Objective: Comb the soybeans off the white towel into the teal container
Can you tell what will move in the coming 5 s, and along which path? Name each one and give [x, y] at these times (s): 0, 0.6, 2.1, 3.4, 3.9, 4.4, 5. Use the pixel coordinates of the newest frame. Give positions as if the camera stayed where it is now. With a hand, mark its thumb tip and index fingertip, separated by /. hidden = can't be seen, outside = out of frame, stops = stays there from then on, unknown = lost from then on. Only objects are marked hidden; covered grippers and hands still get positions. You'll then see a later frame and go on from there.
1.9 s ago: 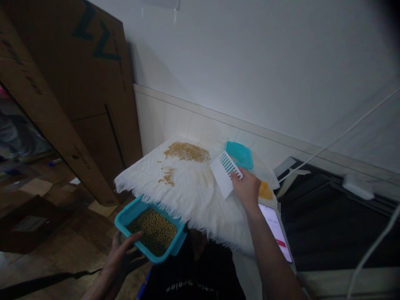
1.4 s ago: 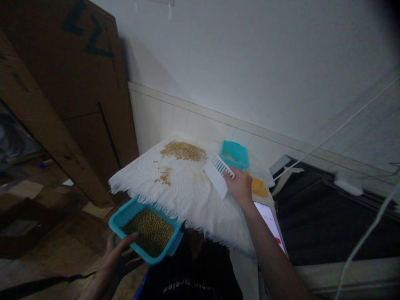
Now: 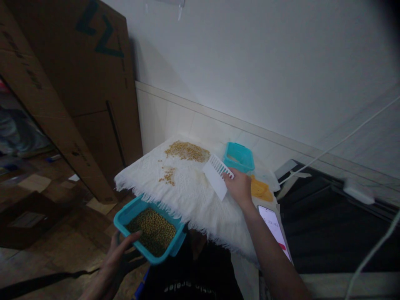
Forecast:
white plastic comb: [217, 176] [212, 177] [186, 172] [182, 187] [182, 186] [181, 189] [180, 191]
right hand: [226, 173]/[223, 170] [221, 174]/[219, 173] [196, 173]/[194, 169] [195, 188]/[189, 186] [194, 188]/[188, 185] [191, 189]/[185, 186] [190, 192]/[184, 190]

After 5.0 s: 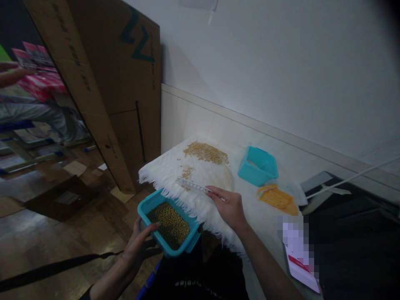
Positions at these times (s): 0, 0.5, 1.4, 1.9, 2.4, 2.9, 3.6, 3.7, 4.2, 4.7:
white plastic comb: [199, 190] [199, 195] [208, 182] [191, 178] [186, 179] [184, 186] [193, 176] [191, 176] [188, 177] [185, 179]
teal container with beans: [169, 223] [169, 223] [168, 223] [163, 216] [160, 214] [159, 212] [160, 214] [160, 214] [160, 214] [158, 212]
left hand: [161, 220]/[150, 213] [161, 220]/[150, 214] [161, 220]/[150, 213] [155, 214]/[144, 208] [152, 211]/[143, 206] [149, 208]/[142, 203] [152, 210]/[144, 205] [152, 210]/[144, 205] [151, 210]/[144, 205] [150, 208]/[142, 203]
right hand: [209, 192]/[203, 189] [209, 195]/[202, 191] [218, 184]/[214, 180] [199, 180]/[192, 175] [195, 182]/[188, 178] [196, 187]/[190, 182] [201, 178]/[195, 174] [200, 178]/[194, 175] [197, 180]/[191, 176] [193, 184]/[186, 179]

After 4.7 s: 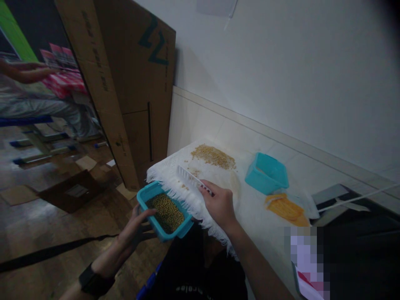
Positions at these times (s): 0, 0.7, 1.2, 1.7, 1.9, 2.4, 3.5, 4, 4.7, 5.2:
white plastic comb: [194, 182] [202, 183] [210, 180] [195, 152] [191, 155] [194, 170] [198, 180] [221, 183] [217, 193] [215, 196]
teal container with beans: [164, 212] [165, 211] [164, 211] [164, 211] [164, 212] [164, 212] [167, 215] [171, 222] [177, 232] [177, 231]
small cluster of soybeans: [189, 181] hidden hidden [196, 173] [196, 173] [196, 173] [195, 183] stops
left hand: [158, 208]/[149, 201] [158, 208]/[149, 201] [158, 207]/[148, 200] [158, 207]/[148, 201] [158, 207]/[147, 200] [158, 207]/[147, 201] [160, 210]/[150, 203] [163, 218]/[155, 211] [168, 228]/[158, 218] unknown
right hand: [202, 187]/[195, 182] [209, 187]/[205, 182] [218, 178]/[217, 174] [204, 152]/[204, 148] [198, 154]/[196, 151] [204, 169]/[196, 166] [213, 183]/[202, 181] [231, 188]/[224, 182] [230, 199]/[220, 194] [231, 203]/[220, 197]

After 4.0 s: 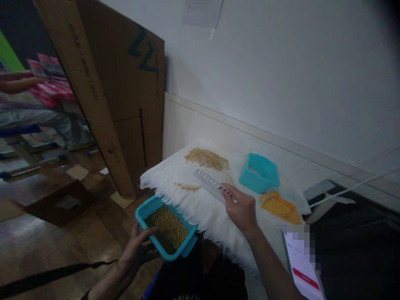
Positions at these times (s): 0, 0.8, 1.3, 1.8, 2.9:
white plastic comb: [213, 186] [210, 196] [208, 199] [212, 208] [214, 211]
teal container with beans: [166, 228] [172, 239] [173, 238] stops
left hand: [158, 225]/[149, 218] [162, 235]/[153, 225] unknown
right hand: [223, 190]/[217, 185] [223, 202]/[213, 197] [224, 205]/[213, 200] [230, 214]/[217, 208] [230, 216]/[218, 212]

